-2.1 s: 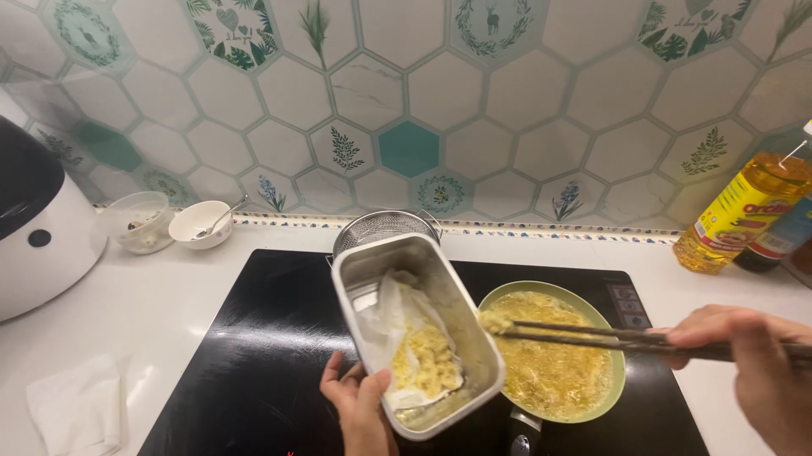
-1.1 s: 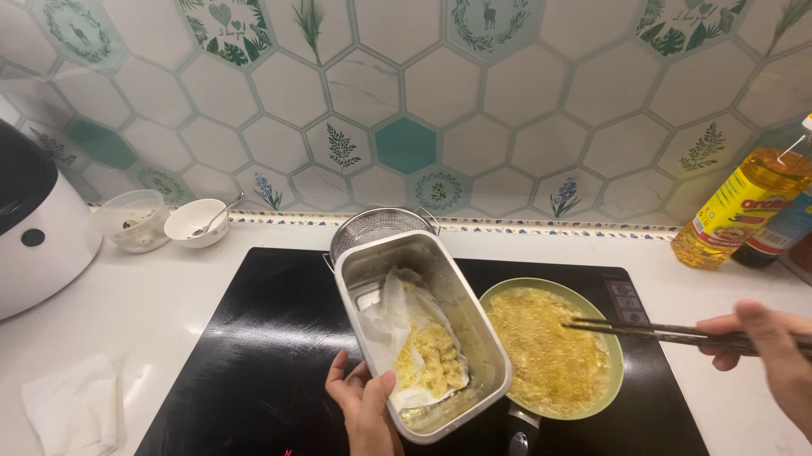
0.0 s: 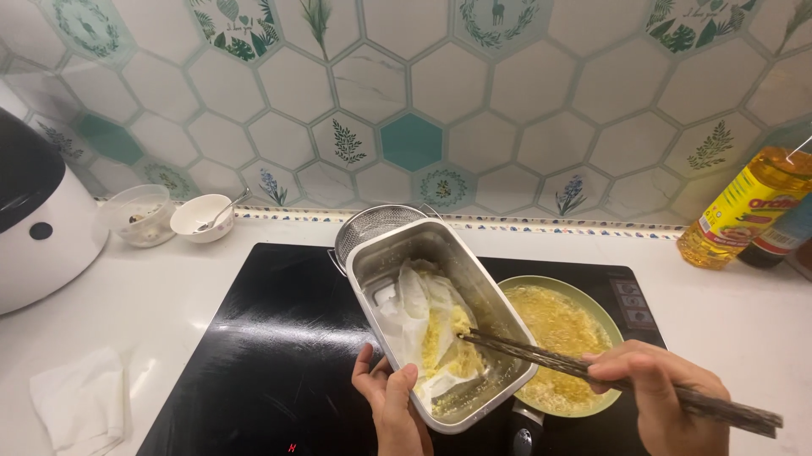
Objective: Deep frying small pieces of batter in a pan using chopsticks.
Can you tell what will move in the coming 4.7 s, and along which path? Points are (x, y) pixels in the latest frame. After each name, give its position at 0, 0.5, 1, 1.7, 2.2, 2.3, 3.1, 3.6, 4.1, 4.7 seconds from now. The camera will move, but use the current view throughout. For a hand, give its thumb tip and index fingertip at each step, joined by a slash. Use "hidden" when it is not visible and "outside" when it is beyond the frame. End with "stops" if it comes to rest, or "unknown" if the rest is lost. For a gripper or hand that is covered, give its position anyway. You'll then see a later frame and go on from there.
rectangular steel tray: (440, 324) (448, 327) (382, 315) (393, 319) (404, 320) (411, 323) (456, 329) (451, 326) (470, 315) (476, 310)
pair of dark chopsticks: (615, 377) (625, 345) (717, 364) (693, 381) (708, 380) (726, 371) (597, 370) (635, 365) (582, 377) (592, 376)
greasy white paper towel liner: (428, 332) (432, 336) (375, 327) (388, 331) (397, 331) (404, 332) (433, 336) (437, 332) (459, 331) (467, 324)
heap of yellow batter bits: (447, 342) (442, 346) (391, 338) (403, 341) (410, 344) (416, 346) (447, 347) (450, 327) (462, 357) (469, 359)
small yellow batter clump: (462, 324) (460, 300) (580, 331) (587, 381) (587, 381) (587, 381) hidden hidden hidden hidden
left hand: (406, 367)/(368, 351) (409, 367)/(371, 350) (355, 361)/(324, 350) (363, 359)/(329, 356) (372, 362)/(340, 355) (377, 361)/(341, 356) (416, 380)/(373, 343) (410, 367)/(377, 348) (433, 351)/(413, 332) (445, 336)/(426, 324)
right hand: (637, 356)/(603, 376) (672, 320)/(625, 340) (759, 328)/(721, 352) (693, 335)/(677, 370) (705, 343)/(689, 371) (734, 336)/(715, 362) (592, 355)/(576, 353) (681, 347)/(628, 361) (591, 372)/(570, 366) (577, 368)/(565, 360)

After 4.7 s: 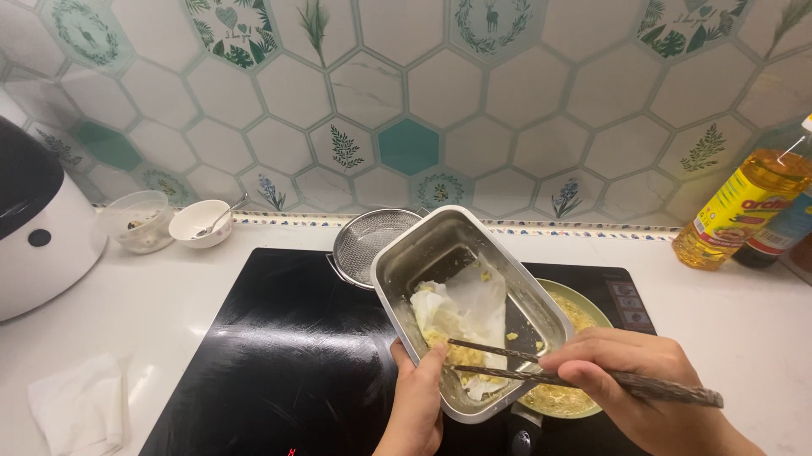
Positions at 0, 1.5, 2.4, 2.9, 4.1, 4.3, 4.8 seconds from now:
rectangular steel tray: (471, 313) (482, 309) (487, 308) (487, 300) (497, 336) (499, 335) (487, 318)
pair of dark chopsticks: (584, 376) (640, 344) (633, 362) (639, 370) (612, 398) (587, 391) (599, 377)
greasy white paper towel liner: (462, 327) (469, 323) (477, 319) (489, 318) (486, 341) (488, 341) (475, 336)
heap of yellow batter bits: (464, 362) (469, 336) (473, 343) (474, 362) (454, 387) (459, 386) (452, 372)
left hand: (441, 340)/(422, 327) (449, 343)/(428, 325) (451, 341)/(431, 319) (444, 329)/(458, 322) (440, 338)/(444, 336) (442, 338)/(446, 338) (433, 331)/(439, 332)
right hand: (569, 369)/(558, 361) (725, 322)/(647, 337) (629, 338)/(603, 341) (658, 362)/(617, 367) (589, 379)/(571, 392) (560, 376)/(553, 386) (609, 373)/(575, 380)

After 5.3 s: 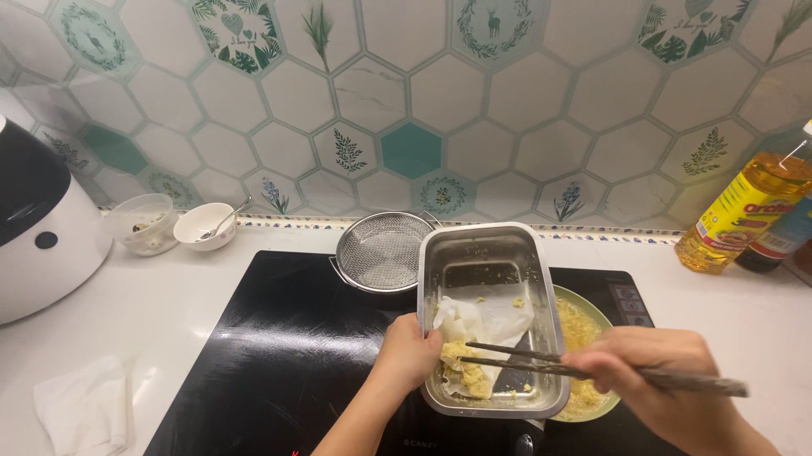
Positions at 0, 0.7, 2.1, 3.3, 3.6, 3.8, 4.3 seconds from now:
rectangular steel tray: (491, 320) (503, 327) (398, 314) (483, 306) (420, 301) (429, 301) (338, 298)
pair of dark chopsticks: (603, 370) (584, 364) (728, 353) (528, 284) (465, 284) (465, 287) (466, 276)
greasy white paper towel liner: (480, 334) (492, 332) (403, 337) (479, 336) (423, 326) (427, 327) (339, 327)
left hand: (441, 330)/(446, 331) (448, 333)/(461, 326) (360, 341)/(368, 337) (444, 320)/(451, 324) (394, 314)/(397, 318) (398, 308)/(400, 317) (410, 293)/(394, 293)
right hand: (595, 351)/(583, 353) (563, 363)/(557, 365) (749, 318)/(720, 340) (607, 273)/(550, 283) (520, 269)/(480, 282) (518, 272)/(481, 284) (535, 264)/(492, 276)

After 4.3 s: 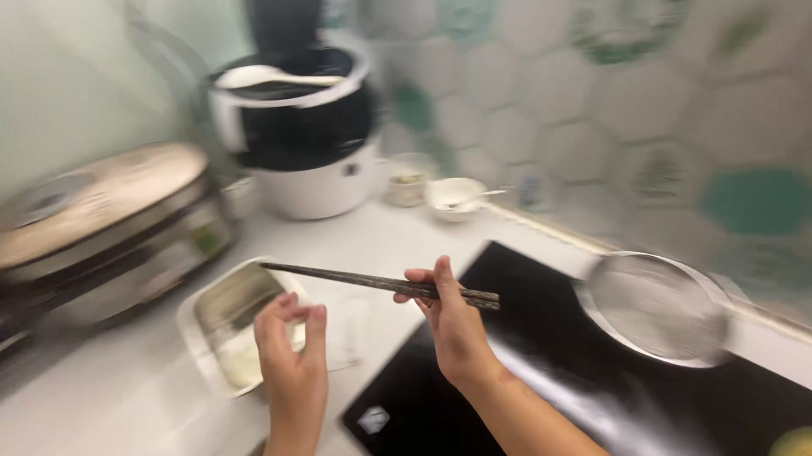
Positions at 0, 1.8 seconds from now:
pair of dark chopsticks: (381, 284) (647, 371)
right hand: (447, 264)/(409, 280) (626, 355)/(631, 362)

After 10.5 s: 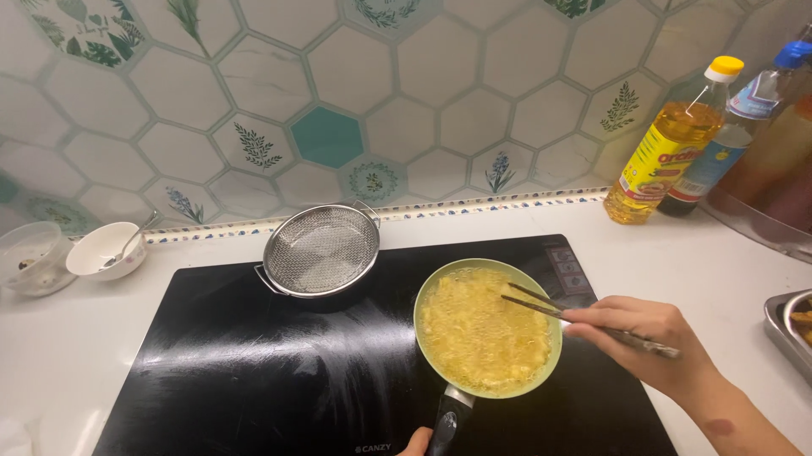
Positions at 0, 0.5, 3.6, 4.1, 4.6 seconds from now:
pair of dark chopsticks: (590, 323) (594, 306) (539, 323) (539, 331) (551, 343)
right hand: (575, 327)/(572, 311) (585, 305)/(579, 305) (532, 320)/(529, 315) (529, 338)/(527, 321) (546, 334)/(541, 331)

